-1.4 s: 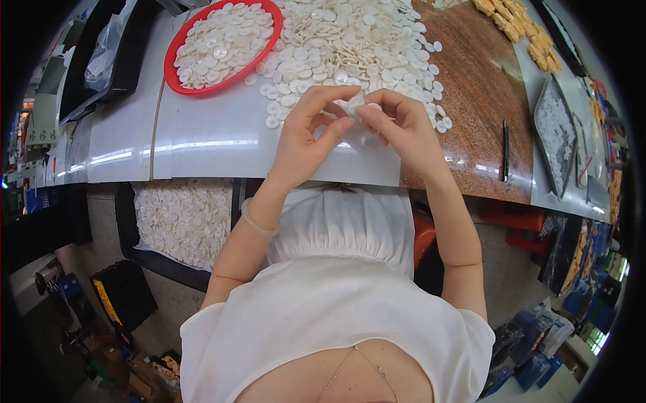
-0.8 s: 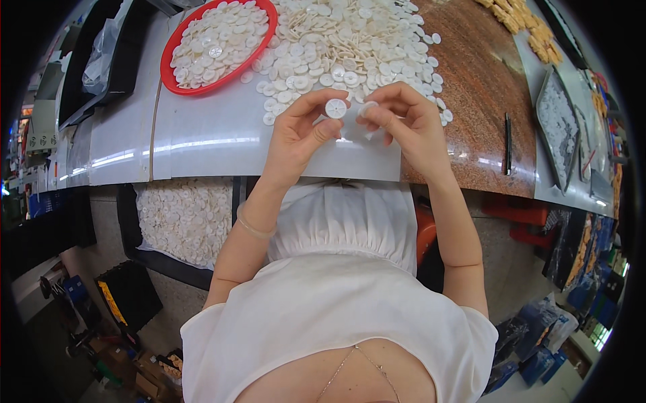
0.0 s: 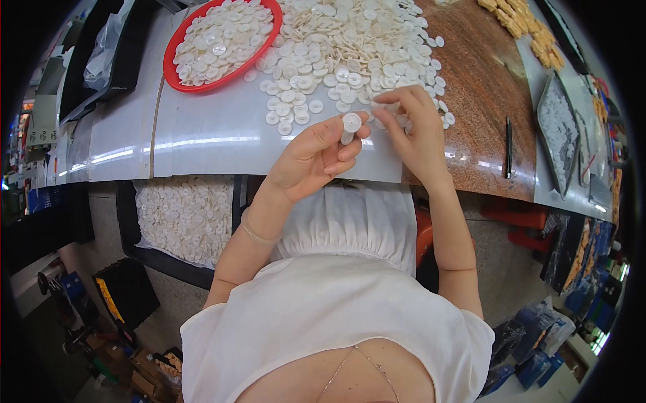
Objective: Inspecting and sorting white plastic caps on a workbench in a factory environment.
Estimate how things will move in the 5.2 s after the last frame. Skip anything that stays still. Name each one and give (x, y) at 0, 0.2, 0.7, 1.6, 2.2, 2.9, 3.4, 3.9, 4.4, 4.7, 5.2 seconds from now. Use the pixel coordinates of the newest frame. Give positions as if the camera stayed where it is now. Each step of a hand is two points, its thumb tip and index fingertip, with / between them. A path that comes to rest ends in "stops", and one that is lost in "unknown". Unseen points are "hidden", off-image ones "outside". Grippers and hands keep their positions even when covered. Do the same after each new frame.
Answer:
white round plastic cap: (346, 138) (345, 137) (343, 143) (339, 153) (341, 151) hidden hidden (343, 158) (338, 160) (341, 158) (340, 155)
white round plastic cap: (351, 122) (350, 121) (347, 119) (350, 143) hidden hidden hidden (348, 147) (344, 150) (346, 148) hidden
white round plastic cap: hidden hidden hidden (356, 127) hidden hidden (336, 144) hidden hidden hidden hidden
white round plastic cap: hidden hidden hidden hidden (371, 122) (349, 130) (354, 136) (357, 141) (352, 143) (354, 141) hidden
left hand: (334, 119)/(369, 119) (332, 120)/(366, 116) (335, 124)/(358, 111) (337, 119)/(373, 129) (351, 120)/(373, 127) (336, 130)/(362, 124) (345, 145)/(358, 121) (348, 119)/(370, 127) (342, 120)/(376, 132) (343, 121)/(375, 128) (348, 115)/(371, 116)
right hand: (380, 116)/(382, 104) (380, 124)/(381, 113) (386, 123)/(387, 115) (392, 107)/(396, 96) (377, 131)/(384, 115) (376, 112)/(375, 103) (390, 100)/(389, 93) (377, 125)/(380, 104) (398, 96)/(403, 76) (391, 98)/(395, 87) (367, 135)/(378, 103)

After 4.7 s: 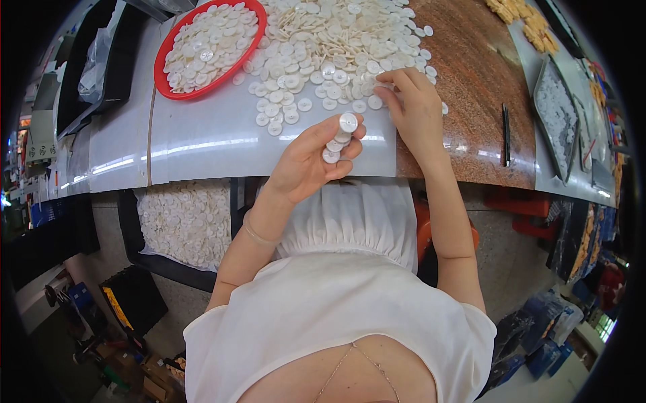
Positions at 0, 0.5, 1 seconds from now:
white round plastic cap: hidden (353, 118) (337, 118)
left hand: (330, 118)/(363, 123) (334, 111)/(359, 111) (322, 122)/(351, 114)
right hand: (379, 92)/(383, 80) (355, 130)/(364, 97) (374, 95)/(371, 83)

